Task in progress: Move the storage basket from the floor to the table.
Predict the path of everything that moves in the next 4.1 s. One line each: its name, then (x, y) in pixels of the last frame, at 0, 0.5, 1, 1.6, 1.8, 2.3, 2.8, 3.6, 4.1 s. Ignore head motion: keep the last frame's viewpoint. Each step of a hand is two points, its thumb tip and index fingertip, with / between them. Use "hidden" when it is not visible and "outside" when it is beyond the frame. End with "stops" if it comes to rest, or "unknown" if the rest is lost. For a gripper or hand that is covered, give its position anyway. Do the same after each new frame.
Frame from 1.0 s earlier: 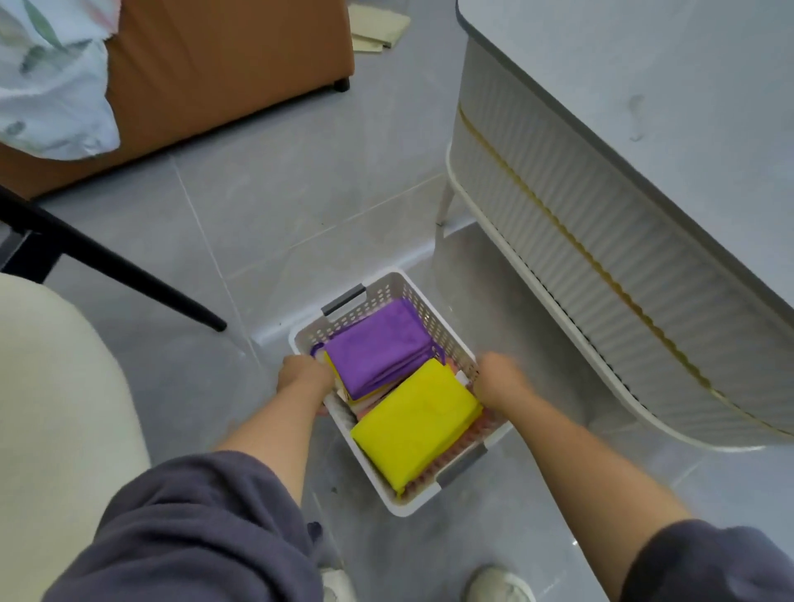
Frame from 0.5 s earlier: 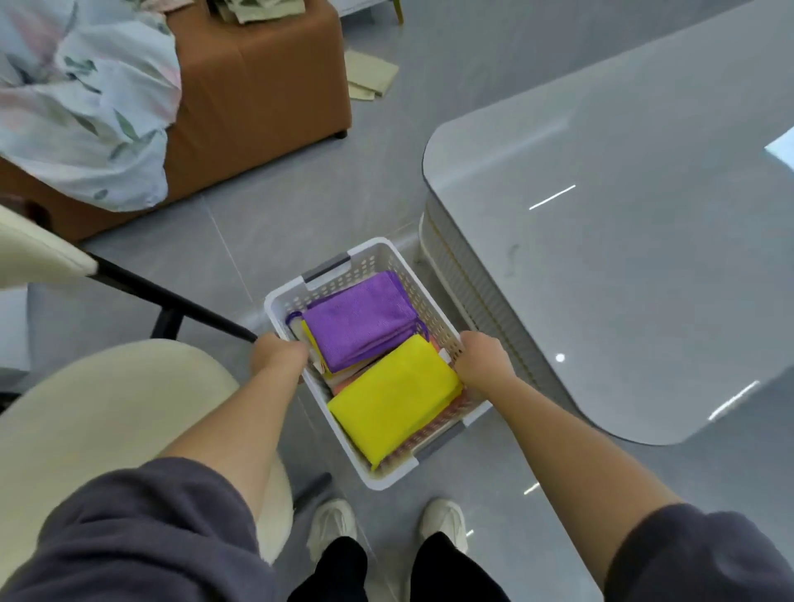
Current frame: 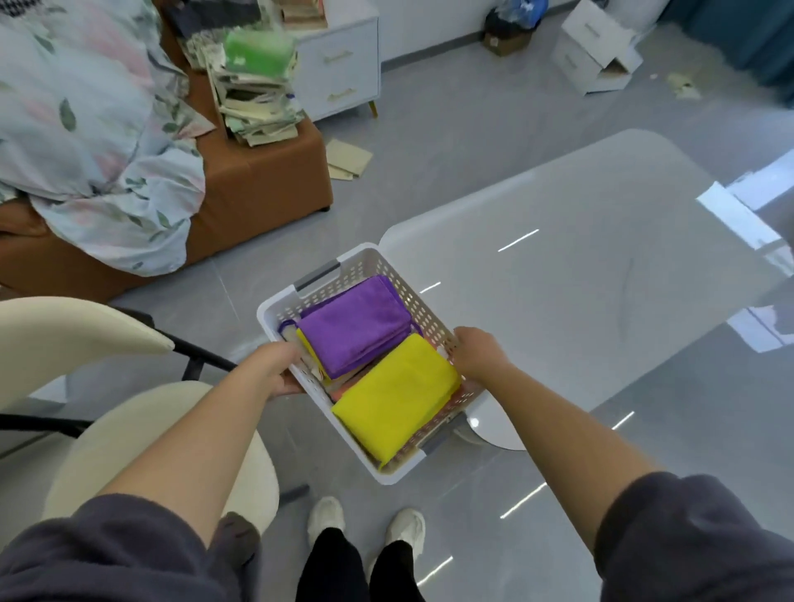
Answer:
white plastic storage basket with folded cloths: (373, 360) (470, 271) (587, 262) (688, 224) (709, 209) (758, 161) (769, 154) (752, 151) (731, 152)
left hand: (294, 367)/(308, 357) (397, 288)/(412, 278) (527, 269)/(544, 265) (633, 216)/(654, 215) (650, 198)/(668, 200) (712, 159)/(696, 167) (769, 162)/(756, 169) (755, 161)/(741, 152) (758, 165)/(750, 145)
right hand: (452, 348)/(457, 352) (562, 306)/(557, 301) (661, 286)/(661, 277) (750, 256)/(750, 250) (767, 238)/(772, 230) outside outside (791, 174)/(781, 172) (782, 167)/(775, 163)

